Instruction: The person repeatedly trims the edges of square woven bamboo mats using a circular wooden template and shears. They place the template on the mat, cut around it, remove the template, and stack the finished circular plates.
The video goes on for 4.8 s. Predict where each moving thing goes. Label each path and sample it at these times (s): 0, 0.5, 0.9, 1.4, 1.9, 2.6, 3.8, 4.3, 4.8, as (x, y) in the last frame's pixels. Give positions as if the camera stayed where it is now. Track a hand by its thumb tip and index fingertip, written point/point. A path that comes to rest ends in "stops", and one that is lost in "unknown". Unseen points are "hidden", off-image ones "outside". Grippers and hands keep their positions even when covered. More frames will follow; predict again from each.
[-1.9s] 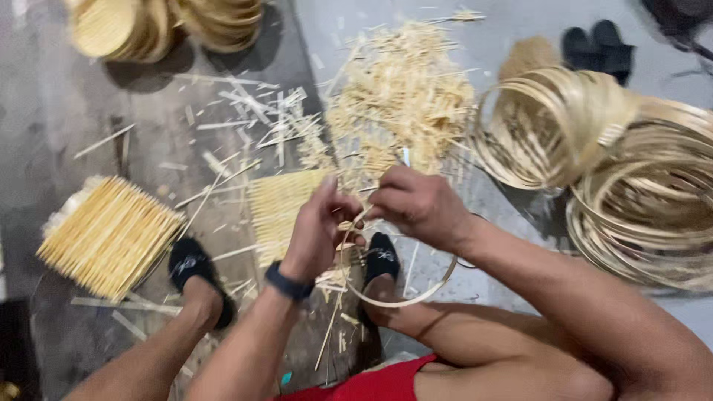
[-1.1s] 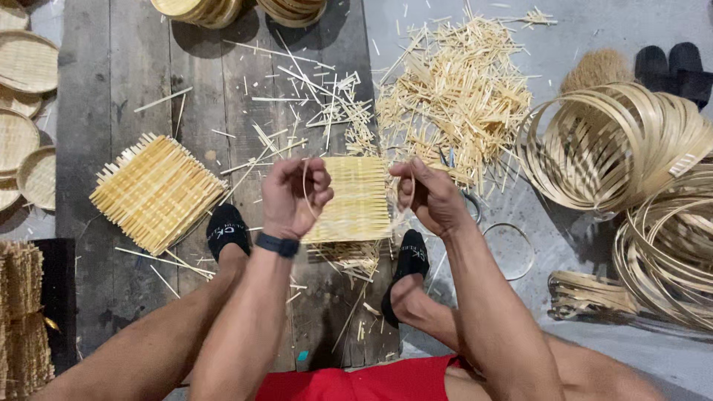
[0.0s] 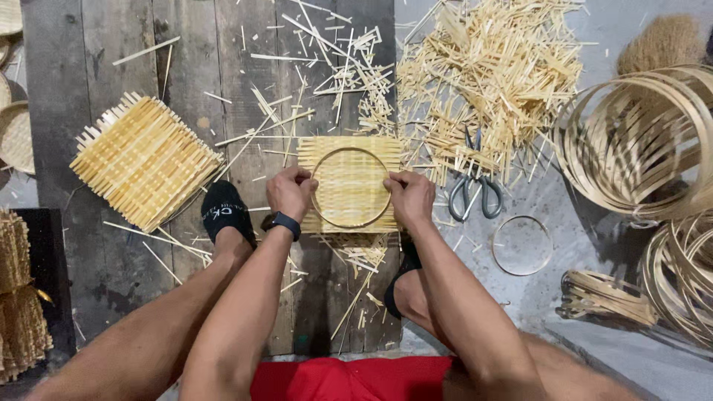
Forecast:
woven bamboo mat: (350, 184) (350, 184) (350, 184) (366, 182) (376, 177) (361, 167) (364, 180) (370, 183) (367, 187)
thin bamboo ring: (351, 187) (352, 223) (348, 206) (355, 197) (369, 190) (361, 167) (364, 186) (369, 189) (367, 193)
metal shears: (475, 180) (475, 180) (475, 180) (475, 180) (475, 180) (475, 180) (452, 239) (416, 193) (421, 192)
left hand: (313, 180)/(309, 172) (323, 211)/(316, 205) (318, 195)/(310, 188) (349, 158)/(351, 148) (366, 146)/(366, 144) (372, 138)/(363, 131) (379, 207)/(357, 157) (379, 213)/(366, 164) (386, 220)/(368, 165)
right hand: (388, 181)/(391, 174) (387, 211)/(388, 208) (381, 196)/(386, 192) (349, 242)/(349, 173) (354, 228)/(357, 178) (386, 134)/(394, 129) (442, 244)/(454, 259) (434, 199)/(441, 187) (434, 194)/(440, 185)

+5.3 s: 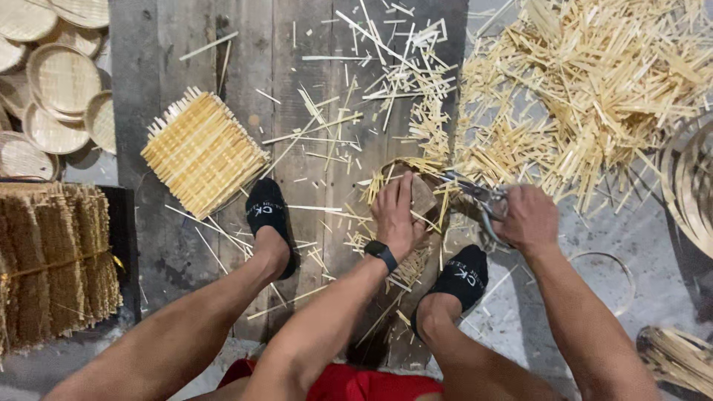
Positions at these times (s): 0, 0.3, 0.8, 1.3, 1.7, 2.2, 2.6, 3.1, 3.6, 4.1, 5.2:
thin bamboo ring: (409, 198) (408, 199) (403, 194) (409, 195) (405, 197) (403, 199) (402, 199) (396, 197) (417, 210) (411, 209) (419, 188)
round wooden template: (412, 198) (419, 200) (425, 191) (432, 197) (426, 196) (426, 200) (427, 198) (438, 205) stops
metal shears: (479, 198) (486, 204) (471, 193) (460, 188) (464, 192) (459, 192) (455, 189) (529, 189) stops
left hand: (419, 224)/(410, 173) (404, 224)/(424, 180) (422, 220)/(391, 167) (403, 225)/(405, 170) (413, 222)/(418, 171) (400, 225)/(412, 173) (417, 227)/(425, 187) (373, 163)/(360, 158) (412, 173)/(408, 171) (383, 197)/(380, 197) (403, 213)/(399, 202)
right hand: (490, 209)/(510, 199) (495, 209)/(508, 201) (477, 210)/(504, 198) (473, 204)/(496, 202) (470, 212)/(497, 200) (471, 211)/(492, 196) (465, 206)/(490, 193) (517, 212)/(556, 194) (446, 197)/(449, 200) (442, 223)/(439, 228) (443, 228)/(457, 201)

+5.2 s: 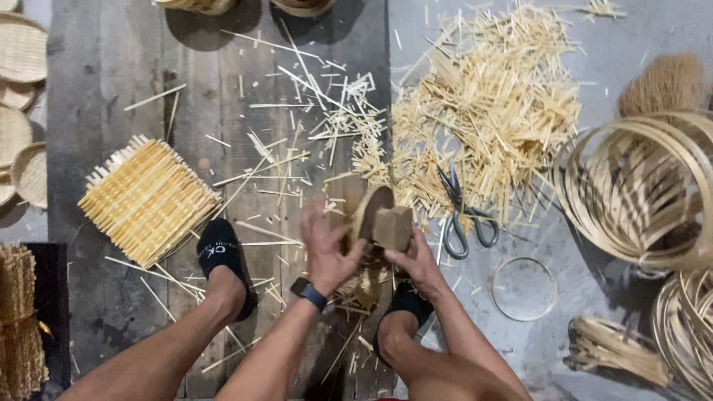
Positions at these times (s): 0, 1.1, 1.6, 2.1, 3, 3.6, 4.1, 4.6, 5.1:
woven bamboo mat: (361, 217) (234, 14) outside stops
thin bamboo ring: (367, 216) (246, 27) outside hidden hidden hidden hidden hidden hidden
round wooden template: (385, 224) (427, 257) (373, 251) (333, 217) (333, 217) hidden hidden hidden hidden
thin bamboo ring: (525, 288) (525, 288) (525, 288) (525, 288) (525, 288) (525, 288) (525, 288) (519, 272) (393, 298)
woven bamboo mat: (148, 202) (148, 202) (148, 202) (148, 195) (181, 186) (335, 216) (319, 218) stops
left hand: (355, 240)/(350, 230) (194, 14)/(213, 21) (364, 217)/(373, 232) (190, 213)/(160, 188) (163, 182)/(162, 181) (322, 254)/(306, 227) (284, 225)/(280, 219) (273, 194)/(249, 178) (354, 227)/(363, 231)
right hand: (391, 250)/(401, 225) (442, 267)/(436, 257) (405, 244)/(395, 227) (383, 234)/(378, 238) (396, 237)/(387, 242) (374, 220)/(377, 220) (395, 227)/(403, 216) (489, 279)/(493, 276) (382, 256)/(385, 231)

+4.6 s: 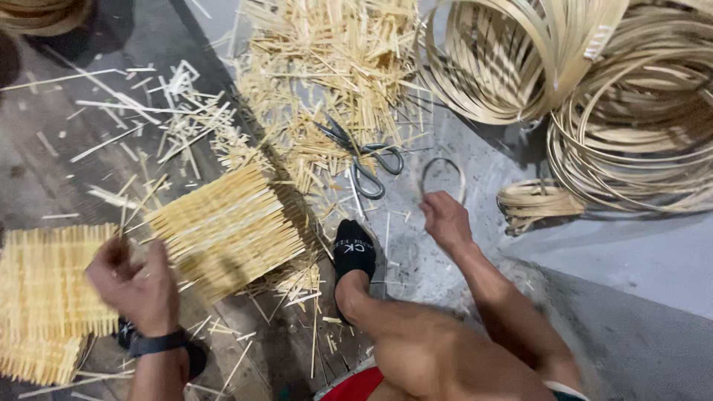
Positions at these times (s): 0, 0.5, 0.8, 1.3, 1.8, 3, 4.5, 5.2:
thin bamboo ring: (442, 184) (305, 284) (295, 305) (197, 244) (238, 258) (242, 227) (249, 224) (255, 227)
woven bamboo mat: (225, 232) (225, 232) (225, 232) (225, 232) (225, 232) (225, 232) (225, 215) (234, 226)
left hand: (164, 240)/(129, 238) (241, 238)/(256, 236) (178, 226)/(240, 266) (90, 248)/(129, 242) (160, 224)/(168, 251) (202, 233)/(198, 248) (216, 191)/(216, 185) (225, 188)/(227, 200)
right hand: (422, 203)/(424, 199) (264, 261)/(249, 236) (243, 282)/(225, 284) (255, 176)/(239, 197) (262, 201)/(262, 213) (267, 198)/(280, 190) (254, 263)/(230, 232) (226, 184)/(237, 189)

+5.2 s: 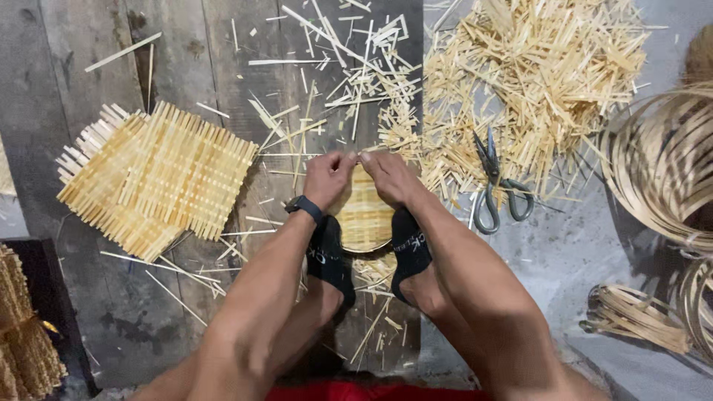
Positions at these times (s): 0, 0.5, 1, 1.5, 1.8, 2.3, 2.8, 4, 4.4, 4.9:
round wooden template: hidden (371, 182) (374, 214) (381, 204) (375, 201) (393, 209) (384, 207) (377, 209) (379, 213) (380, 207)
metal shears: (497, 184) (497, 184) (490, 190) (498, 225) (431, 221) (448, 215) (458, 208) (441, 196) (445, 199) (437, 194)
thin bamboo ring: (364, 206) (377, 199) (375, 217) (380, 204) (375, 202) (395, 210) (385, 210) (377, 209) stops
woven bamboo mat: (364, 206) (413, 248) (408, 243) (409, 219) (398, 217) (416, 221) (415, 217) (415, 222) hidden hidden
left hand: (355, 156)/(346, 166) (371, 220)/(371, 211) (397, 234)/(355, 189) (392, 234)/(368, 173) (389, 219)/(358, 181) (400, 234)/(388, 184) (379, 234)/(402, 188) (393, 228)/(359, 183) (380, 242)/(385, 192) (394, 232)/(362, 181)
right hand: (364, 157)/(363, 161) (545, 225)/(557, 221) (485, 217)/(504, 197) (465, 237)/(458, 242) (416, 239)/(422, 251) (453, 228)/(476, 217) (457, 215)/(469, 203) (446, 204)/(458, 189) (448, 208)/(463, 197) (443, 204)/(463, 189)

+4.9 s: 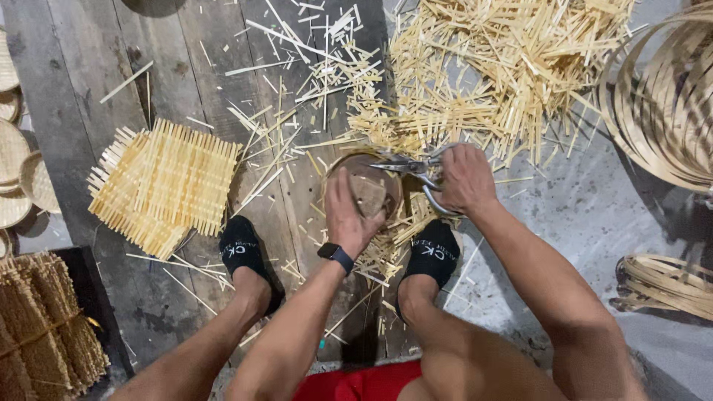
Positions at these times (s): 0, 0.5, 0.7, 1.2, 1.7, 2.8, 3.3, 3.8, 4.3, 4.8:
round wooden template: (365, 189) (364, 194) (363, 191) (367, 192) (373, 197) (373, 197) (389, 195) (423, 205) (414, 213) (352, 186)
metal shears: (421, 170) (416, 175) (427, 172) (440, 175) (490, 153) stops
thin bamboo ring: (363, 188) (363, 193) (362, 190) (366, 191) (377, 195) (369, 196) (370, 189) (314, 166) outside hidden
woven bamboo mat: hidden hidden hidden hidden hidden hidden (363, 189) (314, 166) outside hidden
left hand: (381, 212)/(342, 165) (365, 228)/(374, 167) (379, 215)/(353, 161) (369, 200)/(341, 154) (371, 165)/(364, 157) (351, 218)/(355, 212) (359, 201)/(353, 185) (274, 131)/(288, 139) (324, 114)/(325, 116) (293, 183)/(287, 180)
right hand: (433, 182)/(451, 164) (436, 182)/(449, 168) (444, 180)/(455, 168) (452, 182)/(462, 179) (409, 191)/(414, 181) (399, 213)/(401, 221) (385, 218)/(399, 186) (444, 216)/(435, 189) (431, 217)/(422, 193) (392, 203)/(389, 200)

